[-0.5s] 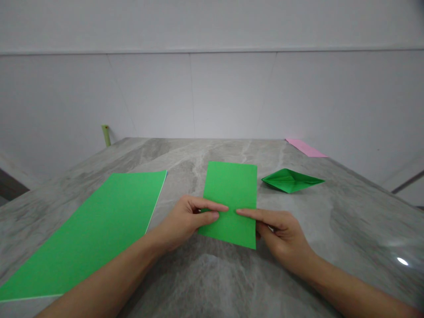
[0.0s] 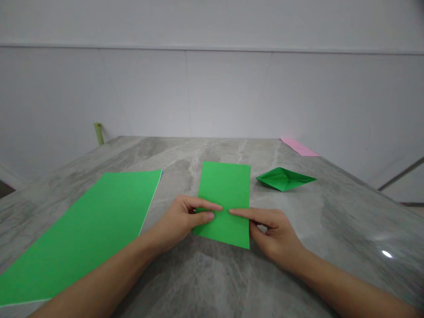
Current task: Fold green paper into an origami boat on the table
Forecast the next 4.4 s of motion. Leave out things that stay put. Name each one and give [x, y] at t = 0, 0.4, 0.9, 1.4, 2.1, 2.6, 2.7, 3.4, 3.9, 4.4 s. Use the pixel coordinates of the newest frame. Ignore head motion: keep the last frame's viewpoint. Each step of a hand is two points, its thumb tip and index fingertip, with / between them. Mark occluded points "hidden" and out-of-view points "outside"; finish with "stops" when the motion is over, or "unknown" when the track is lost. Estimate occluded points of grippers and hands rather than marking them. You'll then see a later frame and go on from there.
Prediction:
small green paper sheet: [224, 202] [225, 203] [225, 202] [226, 200] [223, 196] [229, 189] [229, 188] [234, 190] [231, 191] [233, 195]
left hand: [217, 218]/[221, 211] [218, 220]/[222, 213] [219, 222]/[224, 211] [225, 233]/[230, 209] [224, 236]/[230, 209] [224, 215]/[231, 213] [221, 213]/[228, 221] [222, 217]/[226, 224] [221, 209]/[222, 221] [216, 201]/[220, 191]
right hand: [249, 221]/[228, 214] [246, 224]/[228, 216] [246, 224]/[228, 213] [239, 227]/[228, 209] [235, 216]/[230, 202] [238, 208]/[234, 206] [238, 208]/[234, 205] [240, 211]/[250, 231] [239, 207]/[244, 222] [238, 207]/[247, 226]

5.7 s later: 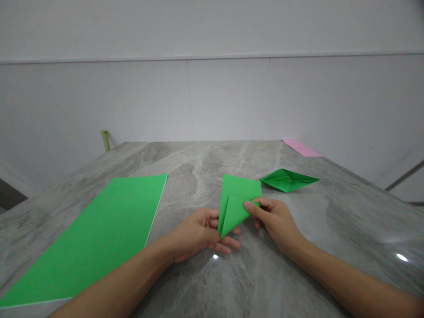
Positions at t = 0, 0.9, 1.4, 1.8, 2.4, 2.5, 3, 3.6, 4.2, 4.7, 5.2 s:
small green paper sheet: [237, 200] [237, 201] [239, 204] [238, 206] [232, 205] [232, 205] [233, 209] [235, 208] [238, 206] [240, 208] [241, 208]
left hand: [233, 240]/[242, 225] [230, 249]/[241, 225] [229, 257]/[245, 232] [229, 266]/[248, 245] [241, 218]/[245, 235] [240, 216]/[250, 234] [242, 220]/[254, 238] [241, 219]/[254, 240] [237, 218]/[238, 226] [239, 221]/[243, 225] [238, 221]/[246, 226]
right hand: [243, 203]/[250, 217] [243, 204]/[249, 216] [245, 205]/[247, 213] [243, 207]/[246, 215] [237, 209]/[241, 220] [237, 208]/[241, 218] [236, 208]/[245, 223] [240, 206]/[245, 220] [241, 204]/[243, 209] [243, 203]/[245, 210] [244, 201]/[247, 208]

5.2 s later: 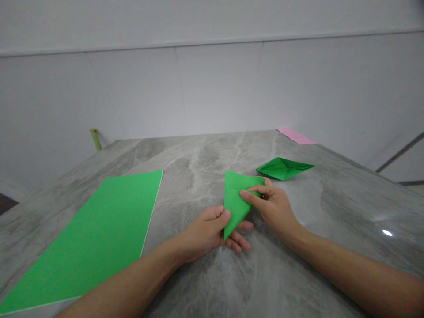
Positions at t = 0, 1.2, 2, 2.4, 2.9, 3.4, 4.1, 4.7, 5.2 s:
small green paper sheet: [238, 199] [237, 195] [233, 192] [229, 198] [229, 195] [231, 194] [237, 188] [237, 192] [236, 192]
left hand: [236, 211]/[244, 215] [245, 227]/[246, 223] [242, 220]/[245, 218] [240, 211]/[244, 221] [237, 205]/[235, 227] [240, 211]/[237, 228] [237, 219]/[236, 225] [241, 236]/[242, 228] [242, 226]/[242, 224]
right hand: [241, 192]/[244, 198] [241, 189]/[242, 184] [241, 188]/[241, 181] [238, 195]/[241, 198] [236, 196]/[242, 201] [234, 199]/[239, 206] [241, 191]/[244, 197] [242, 192]/[244, 192] [240, 193]/[243, 192]

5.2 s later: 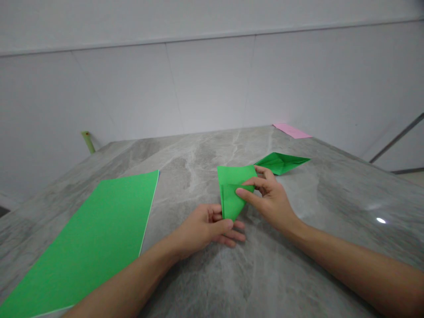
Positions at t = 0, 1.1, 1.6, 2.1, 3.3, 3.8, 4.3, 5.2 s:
left hand: [240, 223]/[240, 221] [235, 213]/[244, 226] [238, 218]/[248, 227] [236, 216]/[247, 228] [233, 205]/[237, 210] [232, 210]/[239, 225] [237, 214]/[244, 225] [238, 214]/[246, 225]
right hand: [237, 190]/[241, 189] [236, 191]/[239, 192] [235, 192]/[239, 192] [236, 192]/[240, 192] [238, 186]/[253, 157] [236, 191]/[238, 191] [237, 187]/[239, 193] [239, 187]/[241, 188]

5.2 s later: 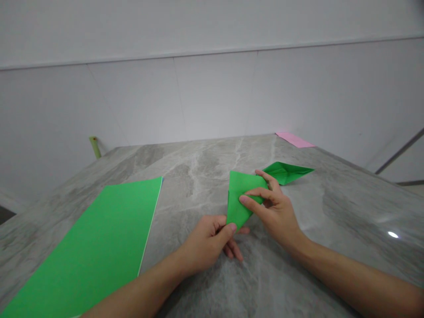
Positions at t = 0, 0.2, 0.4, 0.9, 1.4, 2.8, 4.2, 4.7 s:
small green paper sheet: [242, 197] [242, 197] [241, 199] [241, 199] [240, 204] [242, 206] [233, 191] [233, 207]
left hand: [242, 224]/[250, 236] [243, 226]/[251, 239] [242, 226]/[251, 239] [242, 226]/[251, 241] [239, 220]/[251, 242] [246, 230]/[245, 267] [230, 212]/[226, 231] [228, 217]/[218, 236]
right hand: [242, 197]/[244, 197] [242, 197]/[244, 198] [242, 197]/[244, 197] [241, 197]/[243, 198] [241, 197]/[244, 198] [240, 200]/[241, 202] [234, 211]/[237, 220] [239, 201]/[241, 185]

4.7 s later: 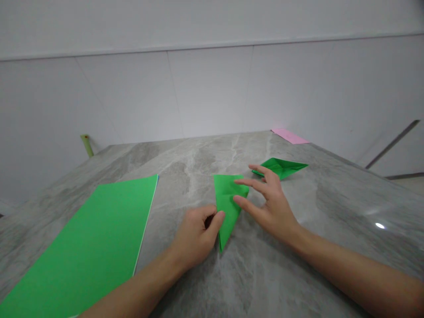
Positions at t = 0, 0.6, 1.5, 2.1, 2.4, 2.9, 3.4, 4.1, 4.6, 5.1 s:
small green paper sheet: [229, 203] [233, 228] stops
left hand: [224, 213]/[214, 232] [221, 232]/[218, 239] [221, 265]/[225, 220] [229, 259]/[227, 221] [226, 263]/[221, 198] [225, 270]/[224, 206] [227, 246]/[228, 211] [232, 247]/[230, 210] [231, 257]/[229, 213] [229, 273]/[227, 212]
right hand: [234, 197]/[237, 181] [227, 218]/[231, 223] [225, 218]/[228, 220] stops

